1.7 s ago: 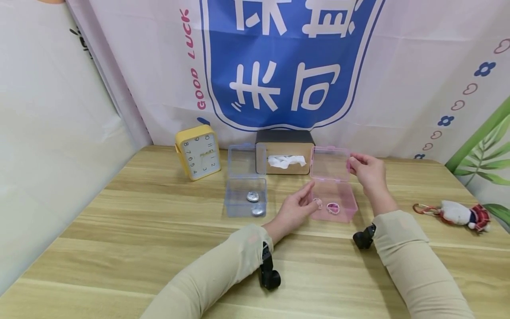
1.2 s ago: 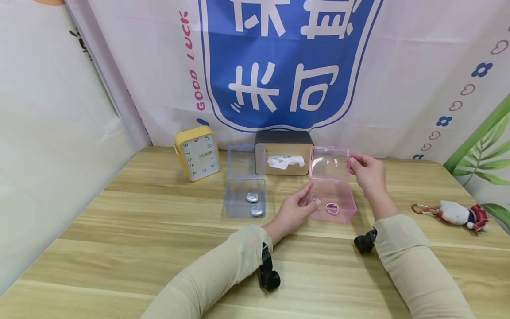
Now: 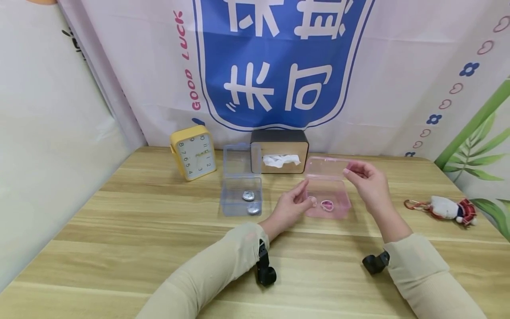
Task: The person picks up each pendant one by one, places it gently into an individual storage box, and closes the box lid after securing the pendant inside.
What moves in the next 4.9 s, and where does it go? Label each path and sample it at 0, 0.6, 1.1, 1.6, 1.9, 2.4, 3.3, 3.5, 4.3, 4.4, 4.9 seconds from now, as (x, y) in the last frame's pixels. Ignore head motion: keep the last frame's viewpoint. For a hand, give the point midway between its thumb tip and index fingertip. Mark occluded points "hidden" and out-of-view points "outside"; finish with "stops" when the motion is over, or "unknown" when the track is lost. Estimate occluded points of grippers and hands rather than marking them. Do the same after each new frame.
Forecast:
left hand: (304, 188) (304, 188) (296, 182) (306, 171) (306, 179) (306, 186) (305, 193) (305, 194) (306, 194) (306, 194) (291, 184)
right hand: (337, 168) (338, 174) (339, 177) (340, 181) (341, 182) (341, 189) (337, 197) (337, 197) (337, 198) (337, 198) (341, 179)

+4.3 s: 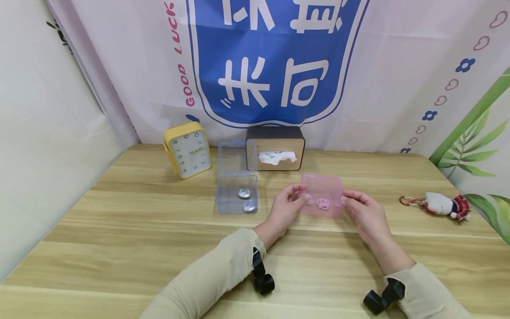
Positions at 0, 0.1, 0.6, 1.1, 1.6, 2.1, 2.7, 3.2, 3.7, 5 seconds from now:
left hand: (302, 192) (302, 192) (288, 182) (244, 178) (214, 182) (214, 187) (216, 191) stops
right hand: (333, 196) (333, 195) (337, 176) (308, 162) (279, 157) (260, 153) (250, 152) (250, 151) (251, 151) (248, 169)

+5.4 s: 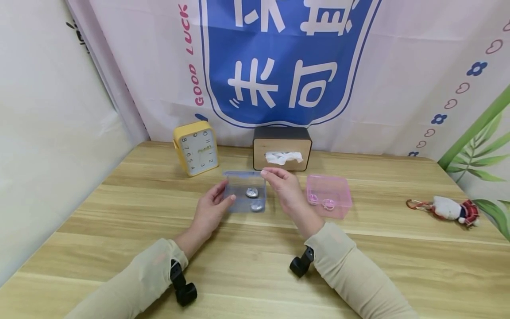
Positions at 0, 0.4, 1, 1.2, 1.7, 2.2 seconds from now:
left hand: (223, 188) (213, 170) (220, 177) (221, 180) (222, 185) (223, 187)
right hand: (255, 172) (256, 174) (256, 178) (255, 181) (255, 186) (256, 187)

